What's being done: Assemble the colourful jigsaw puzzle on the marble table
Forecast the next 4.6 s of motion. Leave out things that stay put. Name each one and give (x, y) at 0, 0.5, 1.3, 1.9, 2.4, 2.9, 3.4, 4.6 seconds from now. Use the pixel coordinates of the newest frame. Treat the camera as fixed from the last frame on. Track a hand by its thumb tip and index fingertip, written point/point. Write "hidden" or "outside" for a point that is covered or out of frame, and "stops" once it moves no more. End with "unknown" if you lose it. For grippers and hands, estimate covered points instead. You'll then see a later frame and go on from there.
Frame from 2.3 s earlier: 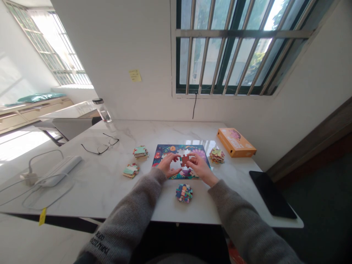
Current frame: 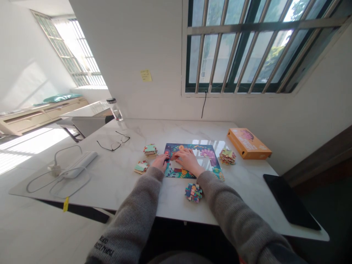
multicoloured striped jigsaw piece: (193, 191) (193, 191) (193, 191) (193, 191) (193, 191) (196, 188) (189, 167) (193, 163)
left hand: (164, 162)/(169, 159) (167, 162)/(172, 158) (170, 164)/(174, 158) (170, 163)/(174, 158) (170, 163)/(174, 158) (170, 163)/(174, 158) (185, 174)/(186, 160) (172, 161)/(177, 158)
right hand: (176, 160)/(174, 158) (176, 160)/(174, 157) (177, 160)/(173, 157) (195, 179)/(193, 178) (196, 202)/(194, 197) (199, 194)/(197, 186) (193, 173)/(190, 166) (197, 168)/(194, 162)

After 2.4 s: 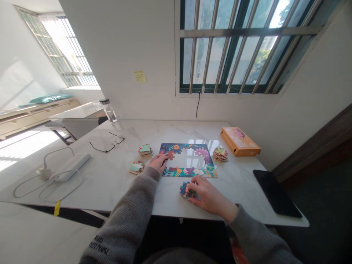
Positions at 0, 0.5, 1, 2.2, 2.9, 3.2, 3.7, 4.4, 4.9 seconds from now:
multicoloured striped jigsaw piece: (188, 188) (190, 185) (184, 166) (188, 162) (189, 162) (185, 163) (184, 163) (188, 151) (185, 150)
left hand: (165, 163)/(169, 157) (165, 163)/(169, 158) (180, 172)/(180, 159) (167, 160)/(172, 158) (169, 162)/(173, 160) (175, 168)/(176, 158) (176, 167)/(178, 160) (176, 165)/(178, 159) (181, 157)/(184, 152)
right hand: (190, 199)/(188, 194) (193, 191)/(191, 184) (187, 171)/(184, 164) (191, 167)/(188, 161) (193, 166)/(190, 160) (189, 167)/(186, 159) (187, 167)/(186, 162) (188, 153)/(185, 150) (187, 153)/(184, 150)

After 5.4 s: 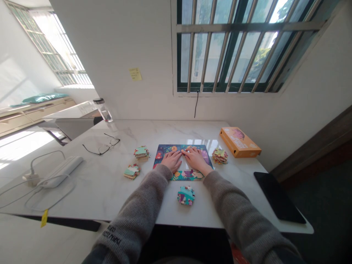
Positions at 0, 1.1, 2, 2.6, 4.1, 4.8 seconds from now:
turquoise jigsaw piece: (186, 193) (187, 193) (188, 191) (195, 171) (192, 167) (200, 168)
left hand: (181, 161)/(183, 154) (178, 163)/(181, 158) (179, 162)/(182, 159) (192, 175)/(188, 171) (189, 173)/(187, 167) (199, 171)/(199, 166)
right hand: (185, 156)/(181, 151) (190, 201)/(186, 194) (192, 193)/(186, 181) (201, 174)/(198, 165) (217, 168)/(212, 166) (208, 174)/(206, 167)

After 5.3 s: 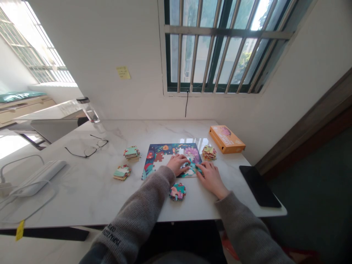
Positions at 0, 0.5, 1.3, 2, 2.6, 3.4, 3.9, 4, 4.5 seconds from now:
pink and green jigsaw piece: (178, 191) (178, 191) (178, 190) (179, 191) (169, 170) (172, 162) (177, 164) (175, 167) (173, 165)
left hand: (190, 168)/(190, 164) (189, 168)/(191, 167) (172, 195)/(177, 190) (174, 196)/(175, 193) (172, 176)/(171, 175) (171, 170)/(169, 167) (170, 174)/(174, 167) (170, 176)/(175, 169) (170, 172)/(172, 168)
right hand: (198, 171)/(196, 166) (198, 172)/(195, 166) (198, 172)/(195, 166) (198, 172)/(196, 166) (198, 172)/(196, 166) (183, 167)/(179, 159) (179, 163)/(179, 160) (178, 166)/(178, 163) (183, 162)/(181, 158)

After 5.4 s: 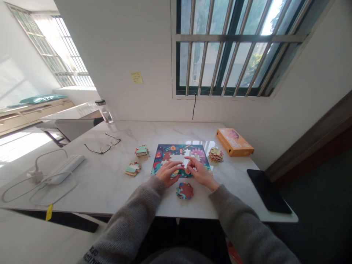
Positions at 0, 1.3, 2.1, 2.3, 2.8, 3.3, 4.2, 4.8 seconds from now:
pink and green jigsaw piece: (183, 172) (182, 171) (190, 155) (194, 157) (195, 159) stops
left hand: (178, 174)/(184, 169) (181, 175)/(183, 168) (190, 161)/(190, 159) (193, 159)/(193, 156) (193, 160)/(194, 158) (194, 163)/(196, 158) (196, 163)/(198, 159) (195, 164)/(199, 156)
right hand: (187, 166)/(184, 158) (187, 175)/(185, 167) (206, 162)/(201, 158) (205, 164)/(199, 158) (200, 167)/(197, 161) (200, 167)/(197, 161) (198, 167)/(196, 160) (197, 163)/(194, 157)

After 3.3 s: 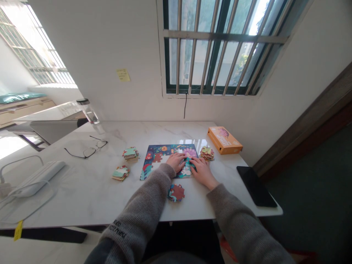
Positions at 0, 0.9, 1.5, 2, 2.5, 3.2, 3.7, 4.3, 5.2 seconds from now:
reddish-brown jigsaw piece with blue tip: (178, 192) (178, 192) (178, 192) (178, 192) (178, 192) (178, 193) (171, 168) (170, 162) (173, 168)
left hand: (185, 162)/(188, 157) (187, 163)/(190, 159) (186, 163)/(190, 156) (184, 165)/(186, 162) (171, 195)/(174, 190) (173, 201)/(175, 196) (169, 177)/(168, 174) (170, 169)/(165, 167) (172, 174)/(172, 166)
right hand: (191, 167)/(188, 161) (190, 166)/(187, 160) (189, 162)/(186, 157) (189, 164)/(186, 158) (189, 164)/(186, 157) (189, 164)/(186, 157) (188, 164)/(186, 157) (178, 163)/(177, 166) (177, 166)/(179, 171)

